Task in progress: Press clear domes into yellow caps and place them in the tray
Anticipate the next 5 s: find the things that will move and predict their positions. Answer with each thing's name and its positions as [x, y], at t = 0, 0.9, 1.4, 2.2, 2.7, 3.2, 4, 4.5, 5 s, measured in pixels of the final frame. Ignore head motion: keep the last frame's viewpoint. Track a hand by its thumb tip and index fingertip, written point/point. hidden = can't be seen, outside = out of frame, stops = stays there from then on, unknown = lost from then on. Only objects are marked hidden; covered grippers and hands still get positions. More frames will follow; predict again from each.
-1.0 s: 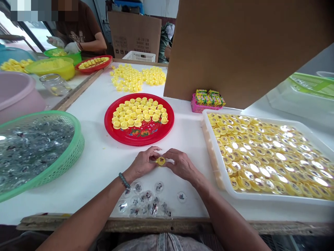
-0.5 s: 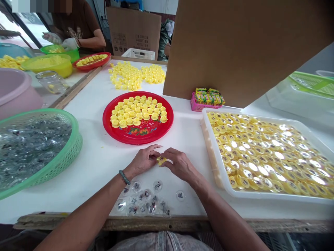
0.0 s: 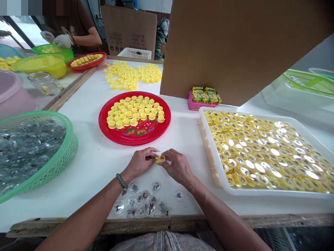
yellow cap with clear dome: [160, 160] [164, 162] [249, 125] [252, 123] [250, 122] hidden hidden hidden hidden
small white stick: [157, 153] hidden hidden hidden hidden hidden hidden [169, 180] hidden
left hand: [155, 160]/[159, 152] [165, 158]/[160, 153] unknown
right hand: [162, 162]/[161, 158] [164, 165]/[164, 162] [244, 129]/[246, 123] [248, 125]/[249, 119] [246, 125]/[248, 119] [269, 132]/[262, 125] [176, 202]/[174, 201] [173, 191]/[170, 189] [183, 187]/[182, 182]

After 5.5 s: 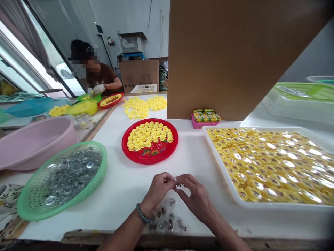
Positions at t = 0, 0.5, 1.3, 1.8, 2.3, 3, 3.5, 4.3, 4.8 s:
clear printed dome: [178, 184] [181, 190] [191, 186] [189, 185] [179, 178] hidden hidden hidden hidden
yellow cap: hidden [144, 143] [173, 170] [177, 179] [176, 180] [178, 180] [181, 183] [230, 152] hidden
small white stick: hidden hidden hidden hidden hidden hidden hidden [174, 175] [166, 187]
left hand: [179, 183]/[178, 185] [146, 144]/[145, 141] [173, 171]/[179, 166] [180, 182]/[178, 175] [176, 182]/[176, 170] [175, 178]/[177, 172] [182, 177]/[179, 174] [177, 175]/[172, 173] [169, 187]/[170, 187]
right hand: [179, 189]/[175, 181] [182, 193]/[178, 186] [188, 191]/[187, 182] [189, 192]/[186, 182] [180, 183]/[174, 178] [179, 184]/[178, 181] [179, 186]/[176, 179] [227, 153]/[227, 148] [194, 193]/[184, 186]

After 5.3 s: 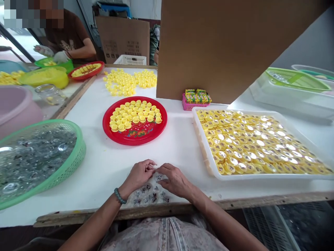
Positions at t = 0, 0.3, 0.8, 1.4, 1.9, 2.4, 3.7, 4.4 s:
left hand: [154, 171]/[158, 167] [135, 135]/[136, 135] [115, 114]/[116, 115] [110, 119]/[112, 118] [105, 137]/[107, 136] [104, 140]/[106, 136] [105, 150]/[107, 145] [111, 124]/[112, 121]
right hand: [160, 182]/[155, 173] [164, 173]/[161, 169] [151, 165]/[140, 165] [135, 162]/[132, 164] [156, 165]/[145, 163] [160, 165]/[148, 164] stops

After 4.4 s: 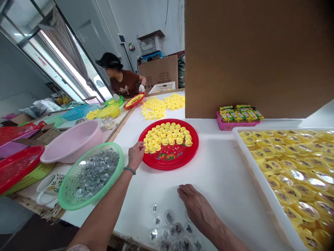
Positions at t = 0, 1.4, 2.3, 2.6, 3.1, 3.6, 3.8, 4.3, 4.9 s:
clear printed dome: hidden [196, 177] [190, 184] [190, 187] [189, 186] [187, 191] [187, 192] [190, 196] [198, 201]
yellow cap: [146, 148] [175, 178] [183, 194] [183, 194] [183, 194] [182, 190] [184, 191] [186, 194] [193, 198]
small white stick: hidden hidden hidden hidden [182, 176] [179, 185] [180, 186] [183, 189] [186, 193]
left hand: [143, 148]/[144, 144] [176, 177]/[177, 167] [192, 187]/[189, 183] [186, 184]/[184, 180] [185, 183]/[185, 172] [178, 188]/[185, 186] [180, 188]/[186, 186] [180, 189]/[188, 187] [186, 199]/[193, 195]
right hand: [192, 203]/[179, 198] [197, 185]/[194, 166] [193, 191]/[187, 179] [190, 192]/[186, 180] [189, 191]/[185, 182] [188, 196]/[184, 189] [188, 196]/[184, 190] [189, 199]/[190, 195] [198, 205]/[196, 198]

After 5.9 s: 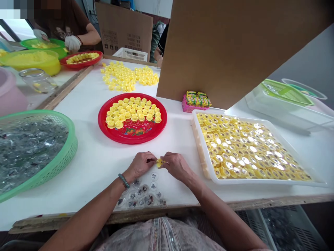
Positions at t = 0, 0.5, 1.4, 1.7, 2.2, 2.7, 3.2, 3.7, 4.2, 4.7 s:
yellow cap: [159, 162] [161, 164] [220, 134] hidden hidden hidden hidden hidden hidden hidden
clear printed dome: hidden hidden hidden hidden hidden [159, 179] [169, 164] [172, 164] [169, 168] [166, 167]
yellow cap: hidden hidden hidden hidden hidden [122, 124] [124, 127] [159, 159] [163, 164] [161, 160]
small white stick: hidden hidden [151, 163] [150, 169] [142, 162] hidden hidden hidden hidden hidden
left hand: [155, 161]/[159, 163] [165, 161]/[160, 160] [155, 162]/[150, 161] [151, 170]/[149, 169] [143, 161]/[144, 162] [121, 125]/[123, 122] [123, 125]/[125, 125] [159, 159]/[162, 159] [168, 170]/[170, 162] [166, 163]/[164, 160]
right hand: [163, 163]/[164, 167] [165, 164]/[164, 164] [218, 135]/[218, 131] [221, 134]/[221, 128] [157, 181]/[156, 184] [163, 172]/[158, 171] [171, 163]/[166, 160] [175, 164]/[171, 162] [171, 170]/[166, 164] [165, 172]/[163, 164]

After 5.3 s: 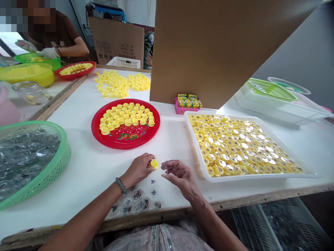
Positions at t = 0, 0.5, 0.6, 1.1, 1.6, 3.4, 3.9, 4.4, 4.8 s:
yellow cap: [154, 164] [158, 167] [159, 167] [158, 165] [159, 165] [190, 152] [213, 130] hidden hidden
small white stick: hidden hidden hidden hidden hidden [158, 160] [151, 166] [144, 171] [138, 176]
left hand: [154, 168]/[157, 162] [155, 169]/[158, 166] [155, 170]/[158, 167] [156, 168]/[158, 165] [155, 164]/[160, 162] [161, 161]/[155, 159] unknown
right hand: [165, 176]/[165, 166] [164, 171]/[162, 165] [163, 172]/[161, 165] [165, 169]/[160, 163] [162, 166]/[155, 161] [189, 156]/[190, 149] [211, 135]/[211, 129] [215, 136]/[214, 127] [167, 179]/[160, 178]

